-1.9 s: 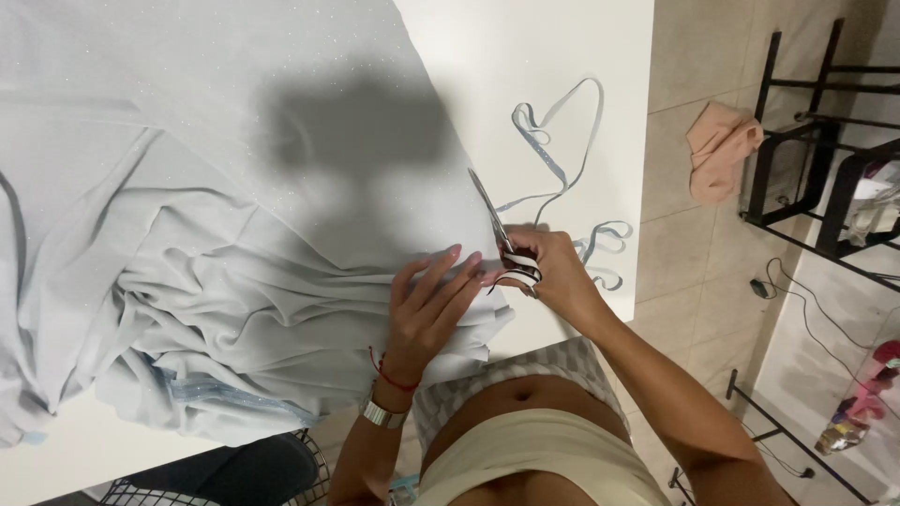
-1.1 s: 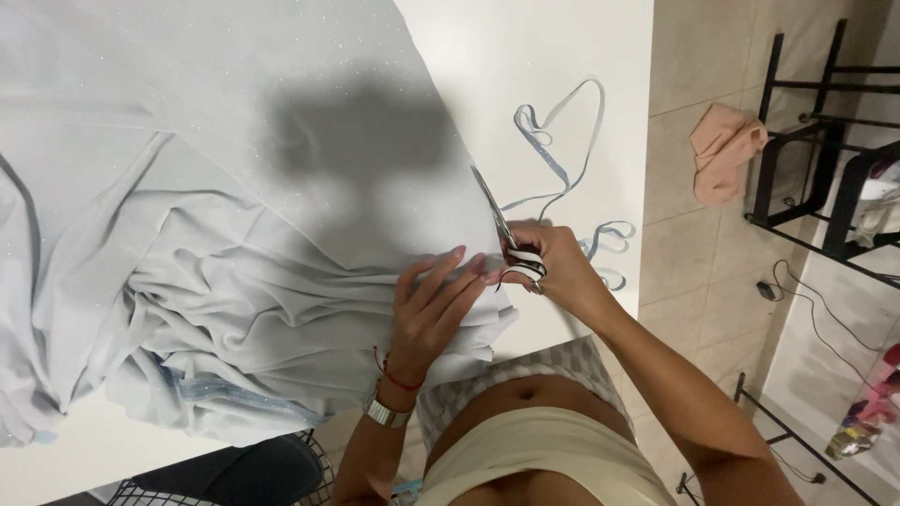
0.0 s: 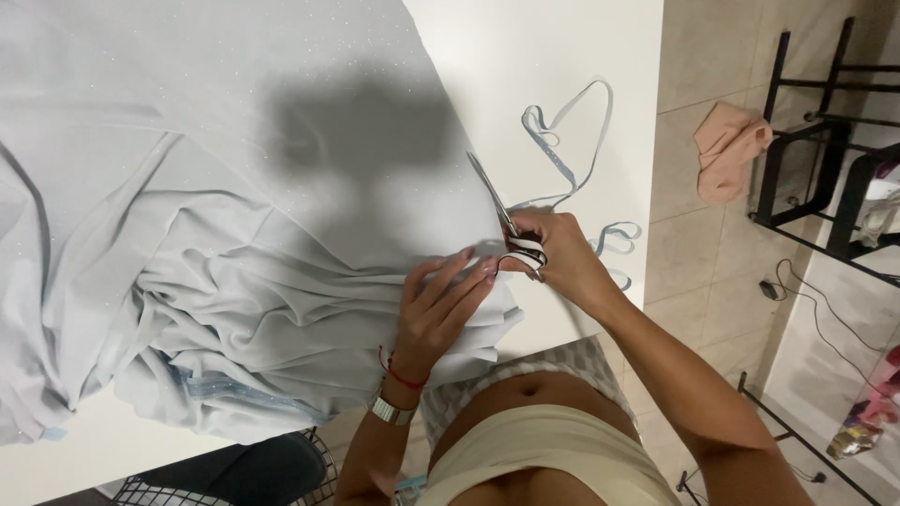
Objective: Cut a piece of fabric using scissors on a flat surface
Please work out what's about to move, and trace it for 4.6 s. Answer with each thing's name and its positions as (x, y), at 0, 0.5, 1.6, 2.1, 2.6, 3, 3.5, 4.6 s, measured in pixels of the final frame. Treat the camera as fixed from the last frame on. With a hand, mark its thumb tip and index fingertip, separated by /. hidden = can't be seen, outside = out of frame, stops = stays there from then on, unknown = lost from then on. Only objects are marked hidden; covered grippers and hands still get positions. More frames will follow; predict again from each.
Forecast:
metal scissors: (509, 225) (514, 229) (509, 219) (501, 207) (503, 210) (493, 197) (497, 198) (490, 181)
right hand: (485, 267)/(514, 256) (495, 267)/(511, 258) (486, 253)/(504, 248) (470, 247)/(511, 241) (476, 245)/(504, 244) (457, 238)/(504, 236) (463, 239)/(501, 240) (455, 222)/(504, 220)

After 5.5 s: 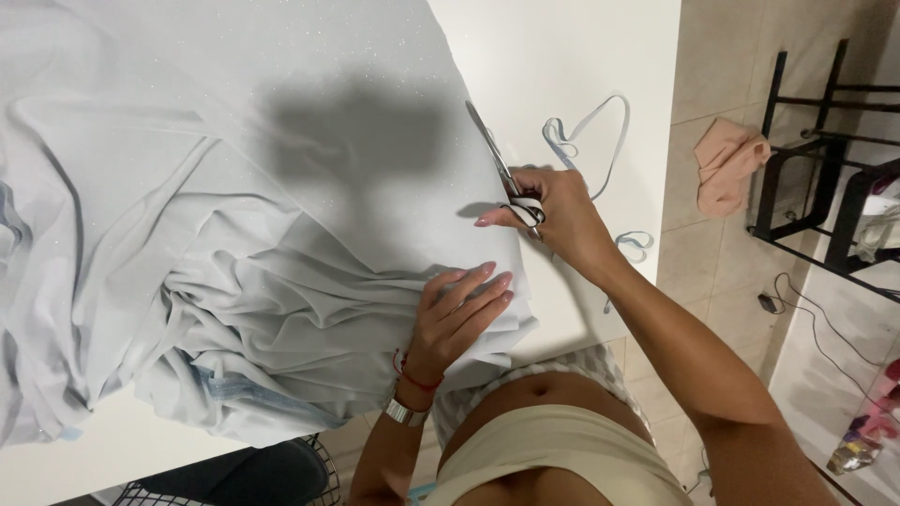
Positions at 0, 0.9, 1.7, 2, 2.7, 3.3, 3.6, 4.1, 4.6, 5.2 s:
metal scissors: (510, 181) (507, 173) (505, 164) (506, 167) (508, 169) (497, 157) (499, 158) (500, 159) (493, 150) (496, 147)
right hand: (473, 219)/(523, 218) (470, 214)/(520, 213) (472, 206)/(515, 205) (470, 205)/(519, 206) (473, 206)/(517, 207) (465, 198)/(512, 200) (464, 198)/(513, 198) (470, 197)/(513, 201) (460, 189)/(508, 192) (461, 182)/(511, 186)

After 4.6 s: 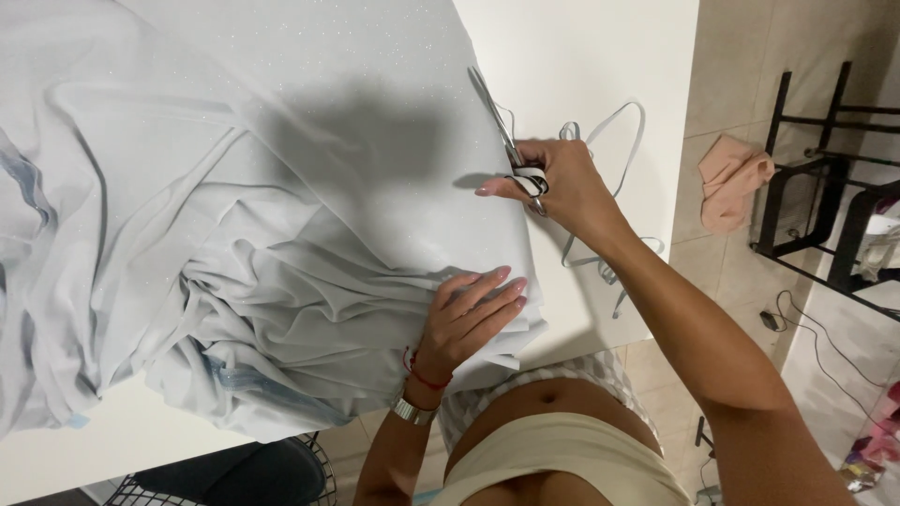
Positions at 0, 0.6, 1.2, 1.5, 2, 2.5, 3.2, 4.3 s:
metal scissors: (512, 150) (516, 147) (508, 135) (506, 130) (512, 132) (616, 202) (475, 340) (623, 328)
large pale blue fabric: (278, 208) (276, 209) (275, 209) (276, 208) (276, 208) (251, 227) (205, 282) (188, 316)
left hand: (517, 303)/(527, 301) (518, 304)/(527, 303) (516, 307)/(527, 303) (516, 305)/(526, 304) (516, 308)/(527, 303) (527, 299)/(531, 290) (364, 147)/(325, 85) (476, 366)/(495, 355)
right hand: (478, 187)/(525, 192) (480, 181)/(528, 186) (474, 174)/(523, 180) (468, 169)/(521, 175) (477, 176)/(518, 180) (582, 220)/(597, 227) (478, 356)/(465, 317) (577, 349)/(609, 320)

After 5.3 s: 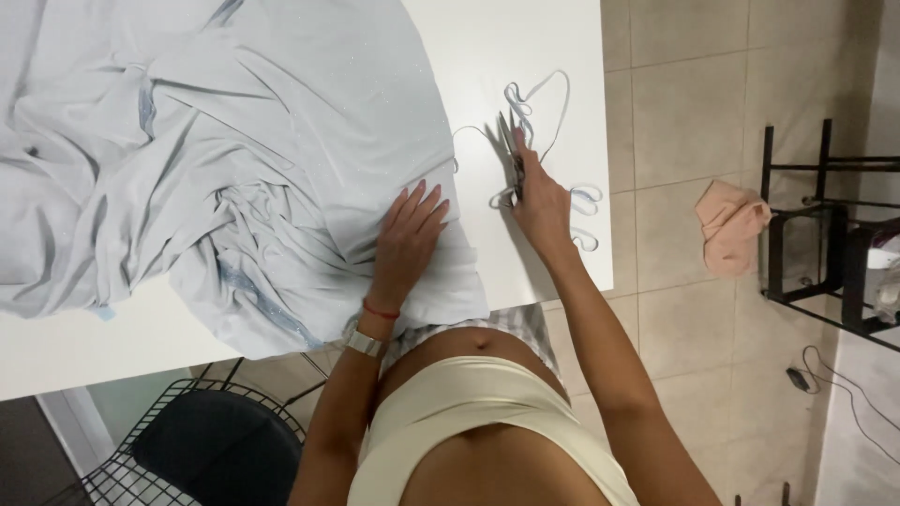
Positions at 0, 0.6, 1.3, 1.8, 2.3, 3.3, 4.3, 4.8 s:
metal scissors: (515, 162) (529, 236) (470, 220) (469, 218) (471, 216) (472, 201) stops
large pale blue fabric: (236, 169) (263, 125) (284, 128) (286, 126) stops
thin blue fabric strip: (544, 157) (561, 172) stops
right hand: (521, 197)/(517, 143) (495, 259)/(514, 236) (442, 237)/(463, 245) (444, 233)/(468, 242) (445, 231)/(466, 240) (442, 216)/(465, 225) (442, 209)/(467, 218) (448, 214)/(467, 220)

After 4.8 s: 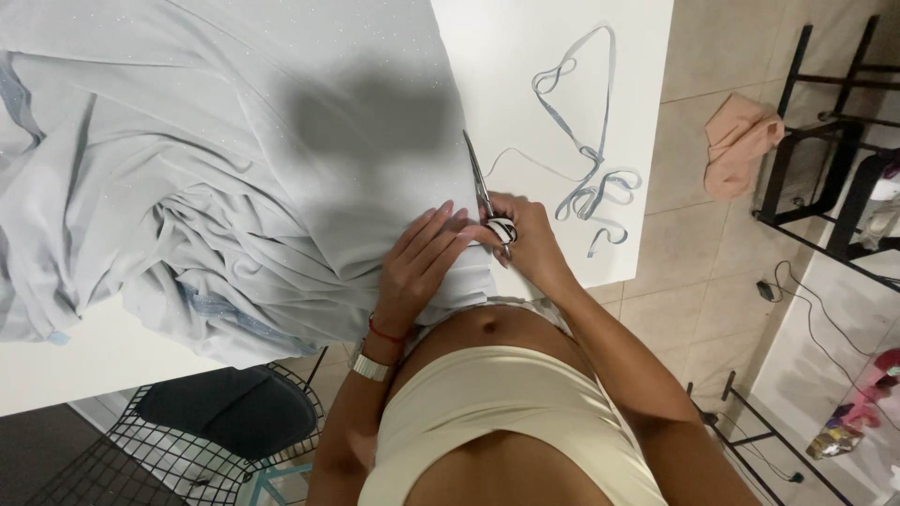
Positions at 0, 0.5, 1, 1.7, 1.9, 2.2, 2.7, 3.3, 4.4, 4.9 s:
metal scissors: (487, 204) (484, 191) (486, 194) (481, 180) (484, 181) (477, 167) (481, 170) (473, 154) (473, 141) (467, 127)
right hand: (459, 230)/(482, 234) (450, 221)/(482, 222) (454, 221)/(479, 221) (453, 210)/(479, 208) (462, 209)/(480, 212) (447, 199)/(478, 202) (449, 202)/(477, 203) (438, 187)/(481, 194) (439, 172)/(473, 176) (431, 158)/(469, 167)

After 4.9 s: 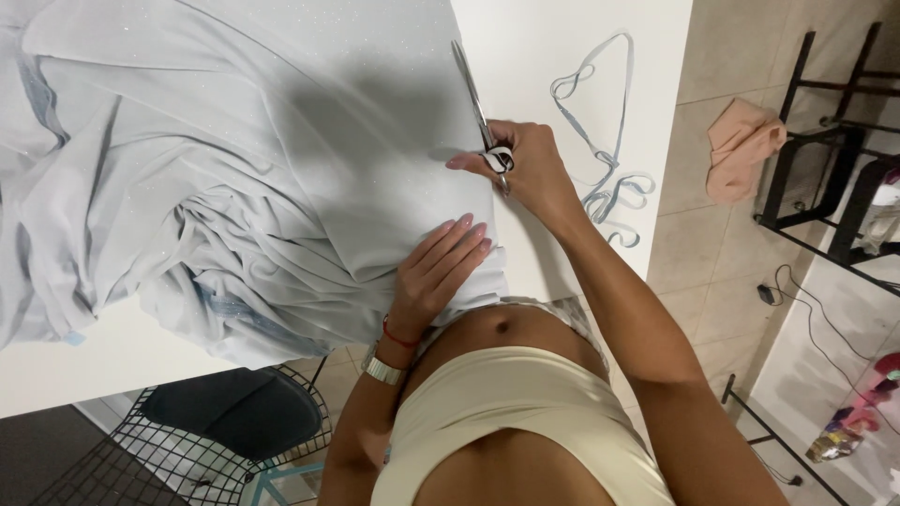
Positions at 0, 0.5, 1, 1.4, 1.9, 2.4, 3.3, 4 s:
metal scissors: (487, 132) (493, 137) (485, 120) (488, 123) (476, 104) (483, 108) (481, 94) (614, 153)
large pale blue fabric: (253, 174) (252, 174) (248, 176) (247, 178) (245, 178) (245, 177) (244, 175) (235, 163)
left hand: (488, 251)/(496, 241) (486, 251)/(495, 241) (486, 252)/(495, 243) (484, 255)/(493, 245) (484, 256)/(493, 247) (485, 254)/(492, 245) (482, 247)/(488, 243) (477, 173)/(455, 107)
right hand: (450, 162)/(487, 172) (456, 167)/(489, 172) (447, 150)/(486, 160) (449, 155)/(485, 164) (439, 135)/(480, 151) (445, 142)/(479, 149) (439, 121)/(470, 141) (575, 169)/(593, 179)

